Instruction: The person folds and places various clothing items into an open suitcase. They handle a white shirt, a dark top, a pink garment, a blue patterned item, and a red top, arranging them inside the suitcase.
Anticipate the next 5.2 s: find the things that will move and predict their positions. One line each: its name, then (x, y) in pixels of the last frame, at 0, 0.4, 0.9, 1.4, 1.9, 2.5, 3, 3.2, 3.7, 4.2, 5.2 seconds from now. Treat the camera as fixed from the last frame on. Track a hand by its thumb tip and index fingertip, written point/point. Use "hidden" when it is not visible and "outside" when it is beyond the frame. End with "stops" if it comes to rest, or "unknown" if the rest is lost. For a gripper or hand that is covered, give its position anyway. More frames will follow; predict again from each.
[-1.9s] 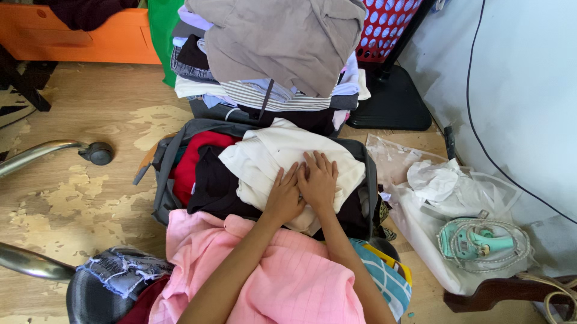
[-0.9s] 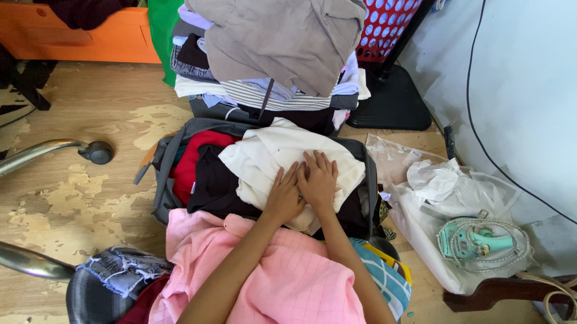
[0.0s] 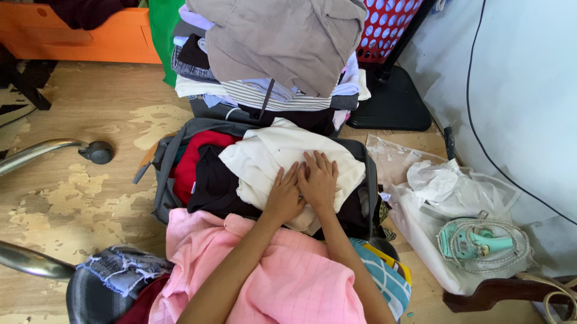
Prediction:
white shirt: (286, 167) (291, 167) (291, 171) (288, 160) (289, 163) (338, 24) (286, 20) (290, 22) (290, 16) (293, 14) (303, 41)
left hand: (306, 197)/(306, 170) (291, 178)/(278, 155) (316, 229)/(305, 175) (297, 199)/(298, 189) (297, 198)/(276, 164) (305, 211)/(301, 185) (304, 209)/(300, 184) (304, 210)/(299, 184) (303, 209)/(299, 183) (306, 208)/(301, 182) (279, 217)/(280, 179)
right hand: (302, 167)/(306, 153) (325, 180)/(358, 166) (327, 183)/(357, 179) (307, 159)/(308, 155) (334, 161)/(316, 153) outside (308, 45)/(302, 38) (311, 40)/(295, 38) (291, 28)/(284, 35) (284, 25)/(276, 30) (317, 228)/(331, 176)

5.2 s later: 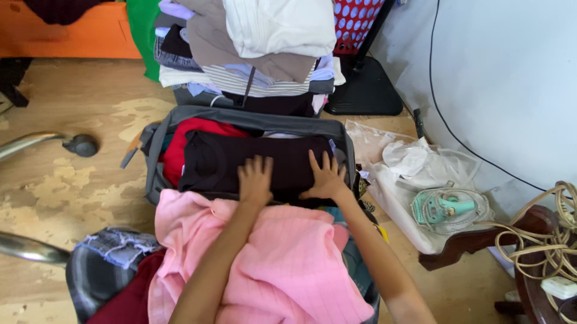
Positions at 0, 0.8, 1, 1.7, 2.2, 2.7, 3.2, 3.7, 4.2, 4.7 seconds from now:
dark top: (270, 157) (265, 164) (255, 162) (278, 99) (293, 77) (312, 58) (279, 102) (290, 129) (280, 155) (318, 129)
left hand: (269, 194)/(267, 158) (235, 182)/(186, 179) (229, 167)/(194, 170) (242, 93)/(254, 91) (231, 1)/(249, 1) (272, 132)/(283, 134) (226, 103)/(262, 97) (234, 148)/(265, 133) (236, 153)/(266, 140) (268, 151)/(284, 155)
right hand: (303, 199)/(314, 153) (254, 187)/(245, 158) (264, 145)/(263, 131) (302, 94)/(306, 66) (335, 12)/(322, 9) unknown

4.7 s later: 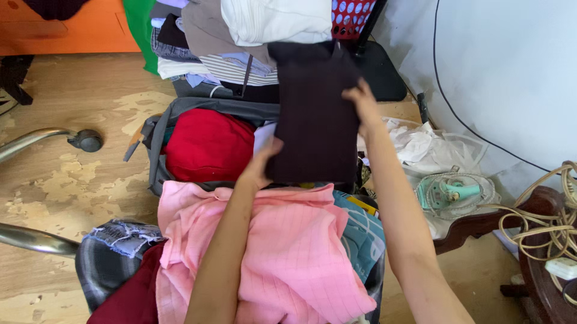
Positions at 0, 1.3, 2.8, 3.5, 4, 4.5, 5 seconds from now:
dark top: (316, 117) (311, 142) (294, 137) (277, 124) (279, 148) (306, 135) (305, 150)
pink garment: (263, 254) (263, 254) (263, 254) (281, 271) (274, 265) (272, 239) (272, 239)
left hand: (267, 142)/(284, 146) (293, 147)/(281, 149) (270, 131)/(275, 133) (251, 113)/(256, 117) (255, 129)/(261, 131) (267, 110)/(270, 114) (301, 134)/(288, 113)
right hand: (342, 99)/(349, 84) (334, 132)/(346, 135) (334, 140)/(331, 137) (272, 261)/(272, 256) (306, 201)/(295, 202) (352, 137)/(323, 131) (333, 164)/(328, 161)

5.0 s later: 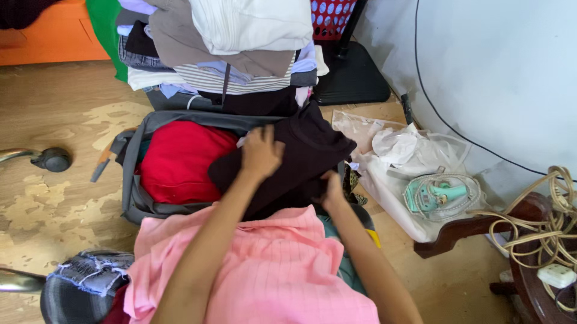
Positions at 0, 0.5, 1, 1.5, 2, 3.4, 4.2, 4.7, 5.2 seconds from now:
dark top: (288, 164) (279, 157) (284, 166) (273, 160) (280, 160) (268, 155) (269, 157) (279, 152) (281, 158)
gray fabric suitcase: (233, 168) (233, 168) (233, 168) (233, 168) (233, 168) (233, 168) (240, 167) (244, 163) (240, 165)
left hand: (284, 147)/(268, 125) (292, 182)/(311, 162) (271, 169)/(270, 152) (245, 153)/(233, 139) (247, 151)/(222, 142) (301, 163)/(286, 137) (313, 157)/(289, 131) (285, 205)/(287, 198) (291, 220)/(283, 213)
right hand: (319, 176)/(313, 172) (341, 137)/(330, 130) (311, 151)/(328, 130) (275, 160)/(279, 134) (328, 143)/(327, 133) (298, 127)/(295, 113) (305, 114)/(301, 107) (293, 159)/(290, 146) (283, 183)/(284, 150)

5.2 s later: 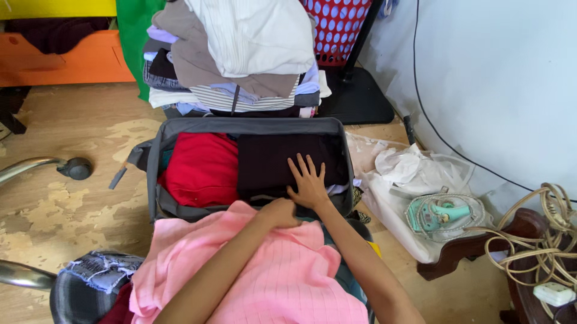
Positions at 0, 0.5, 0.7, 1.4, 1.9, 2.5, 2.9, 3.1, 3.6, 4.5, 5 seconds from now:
left hand: (295, 224)/(288, 218) (288, 221)/(289, 217) (285, 218)/(287, 207) (282, 204)/(287, 164) (282, 212)/(286, 172) (283, 216)/(284, 172) stops
right hand: (289, 189)/(290, 158) (288, 179)/(290, 159) (289, 174)/(291, 156) (288, 179)/(289, 161) (284, 180)/(290, 162) (283, 180)/(290, 162) unknown

